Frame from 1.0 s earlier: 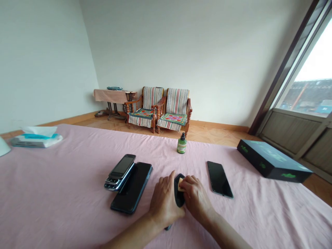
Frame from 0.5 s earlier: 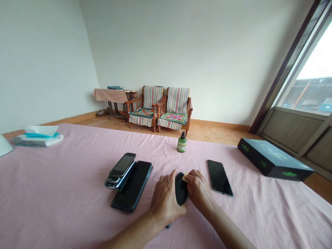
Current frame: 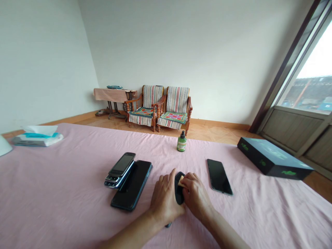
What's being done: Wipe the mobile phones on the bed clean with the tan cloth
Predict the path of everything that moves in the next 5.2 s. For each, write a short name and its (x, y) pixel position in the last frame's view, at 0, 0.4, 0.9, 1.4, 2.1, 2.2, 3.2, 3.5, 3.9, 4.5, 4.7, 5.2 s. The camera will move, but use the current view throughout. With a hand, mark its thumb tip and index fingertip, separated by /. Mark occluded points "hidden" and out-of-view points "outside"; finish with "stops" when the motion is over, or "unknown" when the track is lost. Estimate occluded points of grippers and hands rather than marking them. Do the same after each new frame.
tan cloth: (181, 181) (184, 178) (182, 181) (184, 175) hidden hidden hidden hidden hidden (180, 183) (177, 179) (184, 183)
right hand: (189, 186)/(182, 189) (190, 186)/(183, 189) (190, 188)/(182, 190) (189, 178)/(182, 181) (184, 174)/(177, 179) (184, 175)/(176, 180) (182, 177)/(175, 183) (181, 181)/(174, 187) (182, 183)/(175, 189) (184, 185)/(178, 190) (183, 185)/(176, 189) (189, 187)/(181, 191)

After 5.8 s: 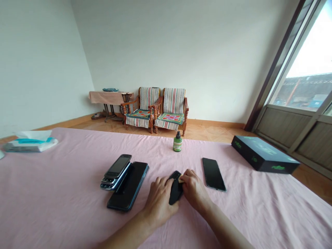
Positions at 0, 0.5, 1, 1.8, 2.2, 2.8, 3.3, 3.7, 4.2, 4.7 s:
tan cloth: (181, 178) (181, 177) (184, 179) (181, 184) (181, 186) hidden hidden hidden (193, 185) (207, 182)
dark smartphone with teal back: (175, 190) (171, 192) (170, 192) (168, 179) (174, 184) (175, 188) (175, 188) (174, 189) (172, 190) (171, 188)
left hand: (175, 201)/(178, 179) (167, 215)/(171, 193) (166, 213)/(160, 196) (160, 196)/(166, 183) (160, 210)/(174, 192) (160, 212)/(172, 204) (161, 212)/(171, 206) (160, 210)/(170, 202) (172, 216)/(165, 177) (167, 205)/(168, 189)
right hand: (187, 183)/(179, 186) (187, 180)/(180, 183) (189, 183)/(181, 183) (185, 187)/(178, 190) (183, 189)/(176, 192) (184, 190)/(180, 195) (184, 189)/(180, 195) (184, 189)/(179, 194) (198, 187)/(189, 187) (211, 185)/(204, 181)

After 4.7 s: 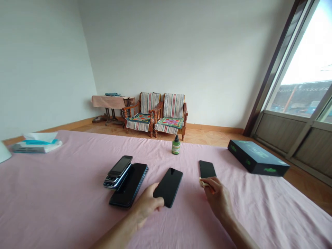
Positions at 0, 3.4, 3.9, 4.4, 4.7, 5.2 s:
tan cloth: (203, 183) hidden hidden (224, 196) (228, 199) (217, 171)
dark smartphone with teal back: (169, 187) (191, 172) (191, 174) (204, 172) (207, 173) (208, 176)
black smartphone with silver edge: (208, 170) (193, 188) (193, 190) (208, 184) hidden hidden
left hand: (165, 203)/(166, 188) (188, 176)/(187, 177) unknown
right hand: (206, 185)/(200, 181) (194, 170)/(202, 179) (197, 175)/(203, 185) (211, 172)/(217, 182) (214, 175)/(219, 185) (216, 170)/(212, 174)

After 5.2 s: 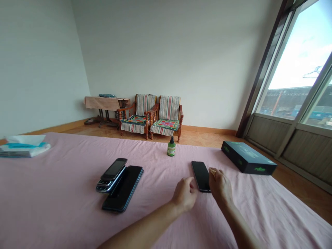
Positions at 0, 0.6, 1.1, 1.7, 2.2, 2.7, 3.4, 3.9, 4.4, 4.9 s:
tan cloth: (212, 172) (176, 197) (175, 199) (174, 200) (175, 199) (188, 185) (176, 178) stops
large black smartphone: (124, 187) (124, 187) (128, 186) (128, 190) (149, 189) (171, 198) stops
left hand: (197, 190)/(196, 181) (122, 206)/(119, 189) (123, 202)/(118, 194) (120, 209)/(118, 190) (144, 201)/(141, 182) (171, 229)/(170, 199) (165, 227)/(171, 206) stops
right hand: (210, 171)/(207, 174) (176, 186)/(179, 196) (175, 188)/(177, 199) (174, 190)/(177, 201) (176, 188)/(178, 199) (190, 180)/(189, 185) (180, 179)/(174, 183) (180, 182)/(174, 187) stops

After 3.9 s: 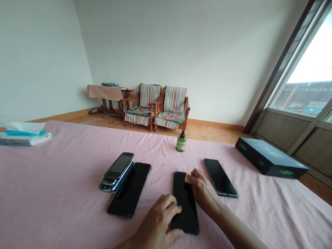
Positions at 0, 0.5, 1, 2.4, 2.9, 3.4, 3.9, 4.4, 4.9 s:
tan cloth: (188, 178) (188, 177) (187, 177) (176, 174) (176, 180) (177, 175) (175, 174) (177, 176) (177, 189)
large black smartphone: (185, 202) (185, 202) (186, 203) (186, 209) (184, 214) stops
left hand: (179, 238)/(186, 214) (180, 237)/(187, 213) (181, 236)/(187, 215) (178, 233)/(184, 218) (179, 235)/(183, 219) (178, 233)/(185, 221) (177, 231)/(184, 221) (176, 230)/(185, 217) (175, 226)/(180, 207)
right hand: (194, 183)/(187, 188) (194, 184)/(187, 188) (194, 183)/(186, 188) (181, 176)/(173, 180) (179, 184)/(171, 187) (184, 177)/(176, 180) (182, 178)/(175, 182) (182, 177)/(174, 180) (184, 193)/(174, 193)

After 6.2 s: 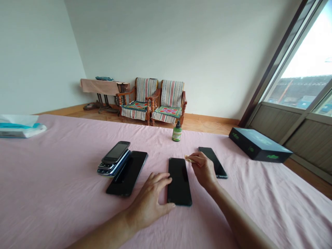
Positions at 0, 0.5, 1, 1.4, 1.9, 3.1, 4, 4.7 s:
tan cloth: (189, 159) (184, 173) (187, 203) (176, 204) (187, 206) (181, 162) (174, 160) (168, 170)
large black smartphone: (179, 181) (178, 183) (179, 180) (179, 174) (179, 179) (180, 183) (177, 184) (176, 192)
right hand: (191, 160)/(184, 159) (190, 174)/(183, 180) (193, 205)/(187, 217) (183, 205)/(173, 215) (195, 208)/(179, 214) (185, 163)/(176, 163) (178, 161)/(169, 161) (172, 167)/(163, 170)

